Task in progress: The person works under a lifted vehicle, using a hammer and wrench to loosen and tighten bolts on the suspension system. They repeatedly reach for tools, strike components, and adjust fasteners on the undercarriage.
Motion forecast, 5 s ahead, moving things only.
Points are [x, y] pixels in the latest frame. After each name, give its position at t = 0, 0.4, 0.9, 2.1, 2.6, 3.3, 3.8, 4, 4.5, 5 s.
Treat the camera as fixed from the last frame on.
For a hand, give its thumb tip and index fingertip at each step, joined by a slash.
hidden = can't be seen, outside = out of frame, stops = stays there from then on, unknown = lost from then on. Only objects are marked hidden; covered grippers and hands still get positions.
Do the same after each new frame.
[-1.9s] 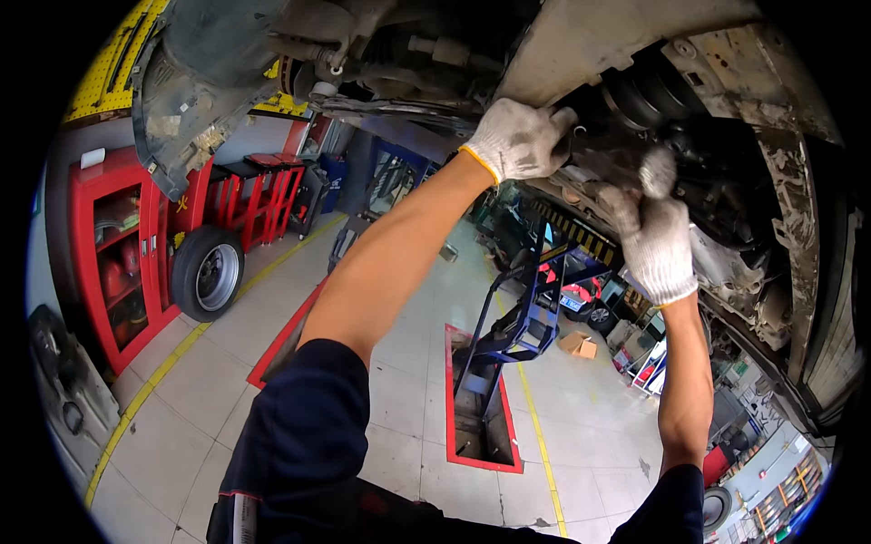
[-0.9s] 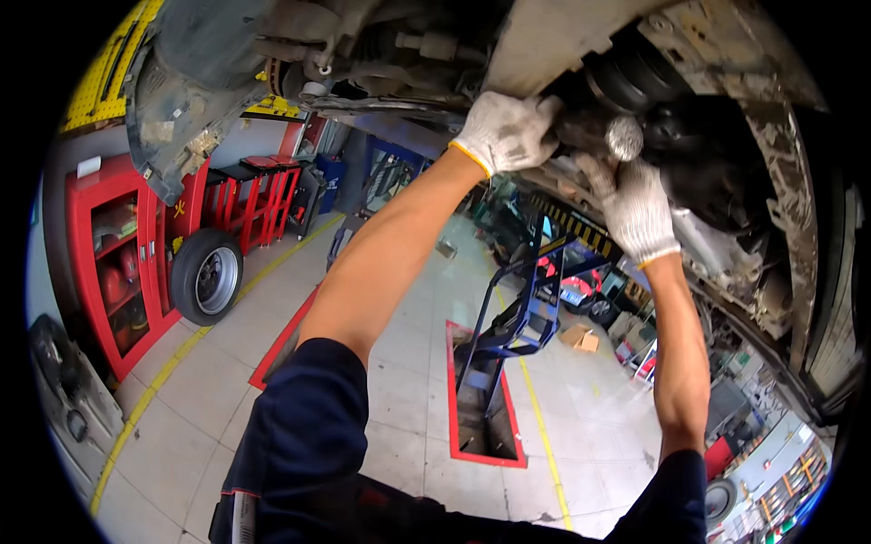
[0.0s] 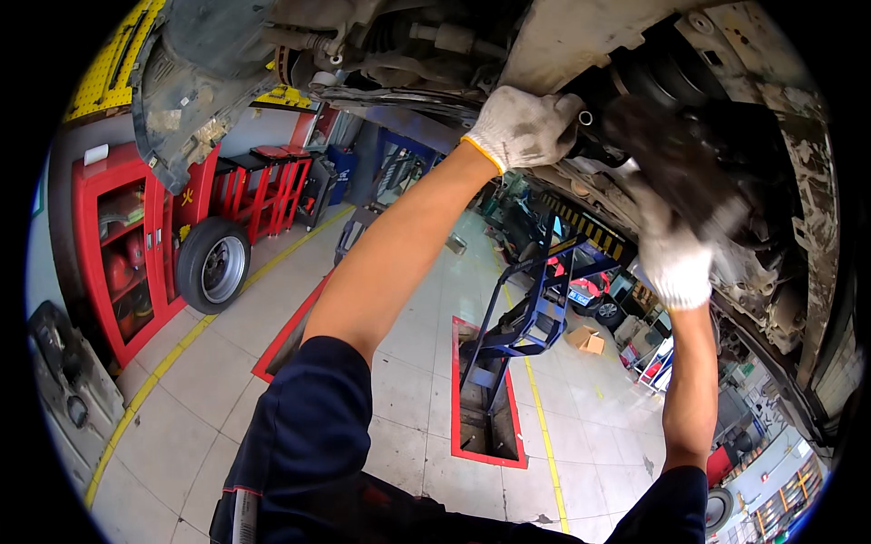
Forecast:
short-handled sledge hammer: [674, 170] [636, 156] [643, 150] [560, 416] [555, 429] [447, 392] [386, 397] [377, 355] [262, 259] [275, 106]
left hand: [568, 132]/[565, 106] [572, 133]/[574, 104] [573, 133]/[575, 108] [572, 110]/[574, 99] [418, 224]/[415, 211] [260, 201]/[263, 197] [359, 211]/[366, 197] [379, 233]/[387, 223] [368, 162]/[395, 141] [343, 112]/[350, 70]
right hand: [619, 170]/[631, 164] [601, 169]/[617, 163] [614, 173]/[630, 174] [557, 430]/[560, 407] [545, 441]/[548, 425] [402, 379]/[403, 397] [374, 395]/[373, 418] [371, 374]/[370, 397] [248, 319]/[254, 335] [226, 131]/[245, 142]

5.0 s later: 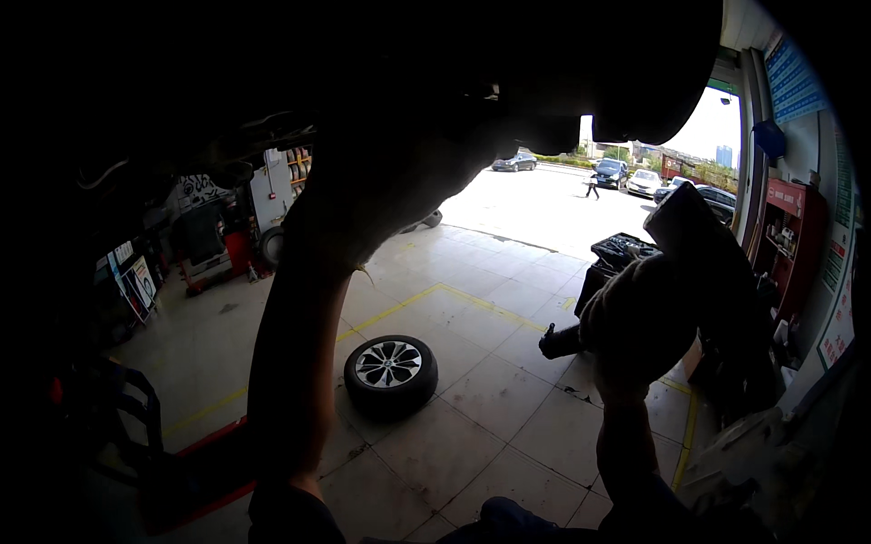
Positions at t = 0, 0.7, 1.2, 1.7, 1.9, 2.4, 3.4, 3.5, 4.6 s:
short-handled sledge hammer: [697, 258] [626, 225] [633, 281] [606, 385] [585, 379] [542, 385] [448, 427] stops
steel socket extension bar: [381, 90] [381, 90] [381, 90] hidden hidden hidden [435, 410] [434, 412] [420, 436]
small steel socket: hidden hidden hidden hidden hidden [437, 519] [450, 522] [443, 505] [419, 440]
left hand: [485, 156]/[501, 86] [438, 129]/[453, 115] [434, 133]/[435, 122] unknown
right hand: [686, 286]/[631, 275] [602, 271]/[566, 277] [609, 278]/[576, 298] [627, 388]/[605, 403] [593, 388]/[588, 401] [556, 393]/[562, 394] [433, 418]/[426, 416] [430, 415]/[425, 415] [423, 420]/[423, 420]

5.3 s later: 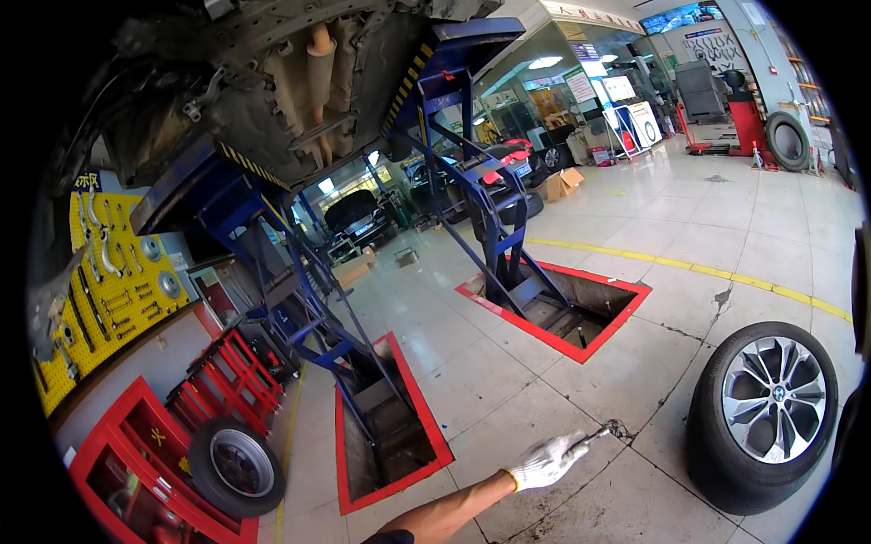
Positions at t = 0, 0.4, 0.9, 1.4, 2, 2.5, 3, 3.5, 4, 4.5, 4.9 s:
short-handled sledge hammer: outside outside outside outside outside outside outside [733, 495] [728, 470] [641, 268] outside
steel socket extension bar: [588, 438] hidden hidden hidden hidden hidden [133, 37] hidden hidden hidden hidden

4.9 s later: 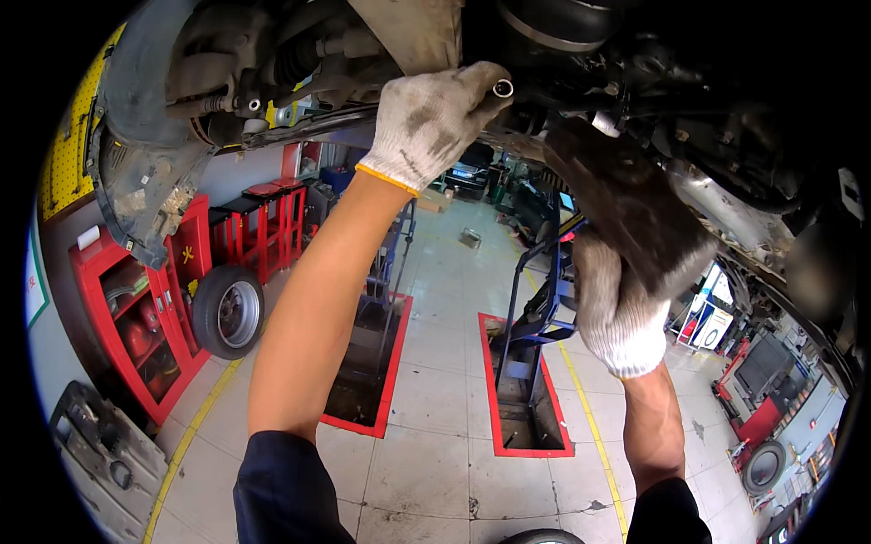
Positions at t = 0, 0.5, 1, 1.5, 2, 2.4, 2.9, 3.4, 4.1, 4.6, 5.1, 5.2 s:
short-handled sledge hammer: [629, 207] [660, 172] [625, 209] [591, 135] [569, 126] [570, 126] [552, 127] [602, 438] outside hidden hidden hidden
steel socket extension bar: [502, 90] [521, 97] [518, 97] hidden hidden hidden hidden hidden [461, 345] outside hidden hidden
small steel socket: hidden hidden hidden hidden hidden hidden hidden hidden [501, 377] outside hidden hidden
left hand: [505, 100]/[500, 76] [505, 105]/[506, 81] [498, 104]/[506, 80] [500, 104]/[506, 77] [490, 92]/[505, 68] [488, 92]/[507, 73] [490, 103]/[500, 71] [478, 93]/[490, 67] [425, 312]/[410, 278] outside unknown
right hand: [577, 244]/[587, 213] [578, 174]/[571, 161] [554, 235]/[563, 207] [545, 166]/[552, 151] [536, 166]/[538, 150] [532, 157]/[542, 142] [528, 159]/[541, 139] [591, 450]/[594, 435] outside unknown

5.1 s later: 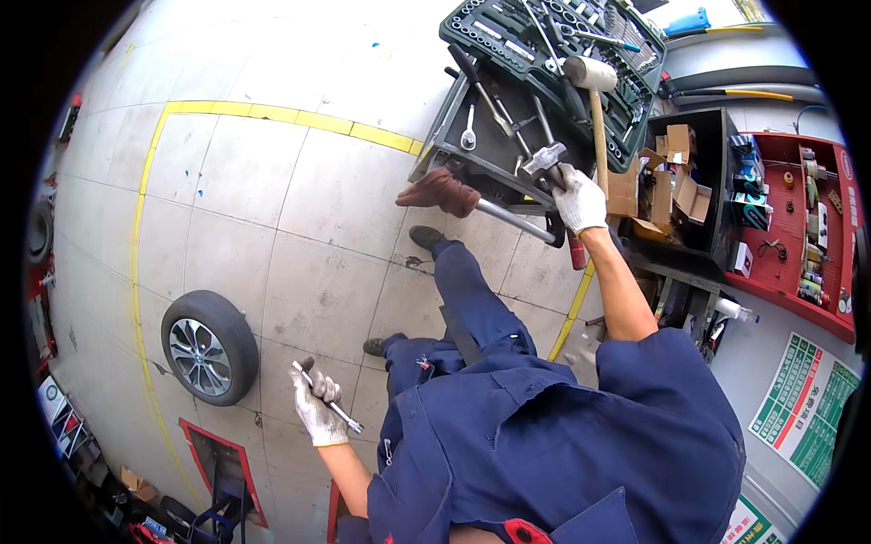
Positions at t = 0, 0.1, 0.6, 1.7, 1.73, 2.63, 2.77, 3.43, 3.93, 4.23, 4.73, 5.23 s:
steel socket extension bar: [327, 397] [331, 376] [372, 376] outside outside outside outside outside hidden hidden hidden hidden
small steel socket: [355, 427] [361, 411] hidden outside outside outside outside outside hidden hidden hidden hidden
ratchet wrench with black grip: [471, 122] [471, 122] hidden [405, 518] [397, 523] outside outside outside hidden hidden hidden hidden
left hand: [287, 371]/[310, 361] [292, 339]/[318, 332] [347, 359]/[376, 351] [407, 538]/[394, 541] [403, 541]/[389, 543] outside outside unknown
right hand: [558, 182]/[563, 171] [555, 174]/[560, 161] [532, 131]/[521, 118] [380, 533]/[402, 530] [377, 536]/[399, 535] outside outside unknown

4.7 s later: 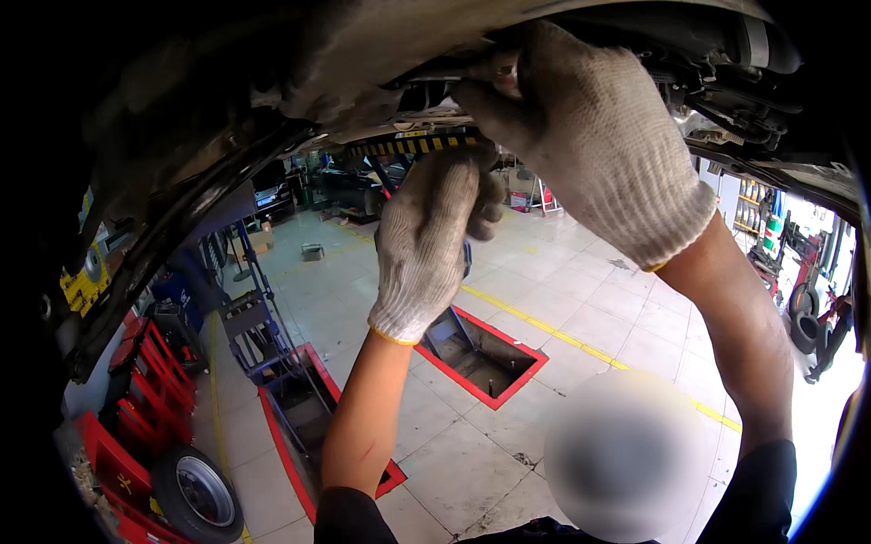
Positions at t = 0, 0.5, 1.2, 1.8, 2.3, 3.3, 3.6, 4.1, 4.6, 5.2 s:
ratchet wrench with black grip: [501, 88] [554, 167] [587, 145] [558, 172] [545, 150] [719, 185] [679, 206] [638, 227] [614, 239] hidden
left hand: [457, 156]/[481, 169] [457, 68]/[478, 36] [456, 53]/[465, 27] [440, 52]/[451, 20] [453, 34]/[451, 10] [549, 20]/[572, 15] [694, 120]/[673, 79] [696, 114]/[680, 77] [501, 119]/[515, 89] [254, 222]/[253, 211]
right hand: [470, 101]/[496, 77] [531, 122]/[545, 98] [552, 172]/[566, 192] [507, 234]/[520, 244] [529, 203]/[525, 234] [659, 267]/[668, 284] [721, 236]/[740, 209] [744, 280]/[760, 258] [618, 184]/[642, 164] [638, 201]/[655, 235]

